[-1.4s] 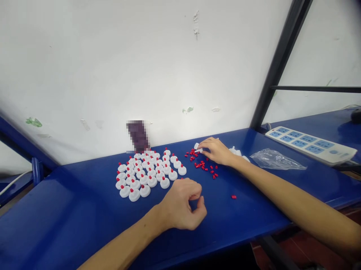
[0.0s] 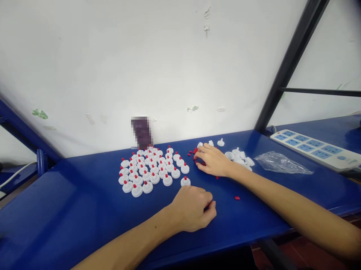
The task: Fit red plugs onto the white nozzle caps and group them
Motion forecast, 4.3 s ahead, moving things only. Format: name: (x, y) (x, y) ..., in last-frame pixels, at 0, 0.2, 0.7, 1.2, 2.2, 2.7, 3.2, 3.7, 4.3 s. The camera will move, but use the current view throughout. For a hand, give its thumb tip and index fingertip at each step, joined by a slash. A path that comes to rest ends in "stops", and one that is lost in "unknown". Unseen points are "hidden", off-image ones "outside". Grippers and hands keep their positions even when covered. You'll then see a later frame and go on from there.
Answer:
white nozzle cap: hidden hidden hidden hidden (205, 154) (195, 168) (188, 186) (189, 193) (181, 185)
small red plug: hidden hidden hidden hidden hidden hidden hidden (194, 172) (187, 175)
left hand: (212, 205)/(203, 211) (210, 199)/(201, 206) (206, 194)/(199, 201) (206, 194)/(199, 202) (204, 186)/(199, 191) (201, 171)/(204, 166) (187, 184)/(194, 179) (187, 193)/(195, 189) (182, 184)/(188, 188)
right hand: (197, 163)/(196, 160) (197, 163)/(197, 163) (203, 166)/(204, 161) (202, 159)/(205, 160) (197, 157)/(197, 159) (197, 166)/(193, 164) (199, 151)/(202, 155) (194, 172)/(193, 172) (188, 176)/(184, 176)

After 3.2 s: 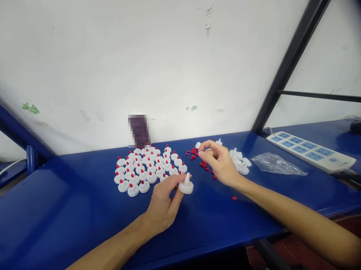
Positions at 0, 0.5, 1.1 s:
white nozzle cap: (186, 186) (188, 193) (180, 185)
small red plug: hidden (192, 171) (184, 174)
left hand: (185, 183)/(191, 179) (184, 193)/(192, 189) (179, 183)/(186, 187)
right hand: (197, 151)/(200, 155) (191, 171)/(191, 171) (185, 175)/(182, 175)

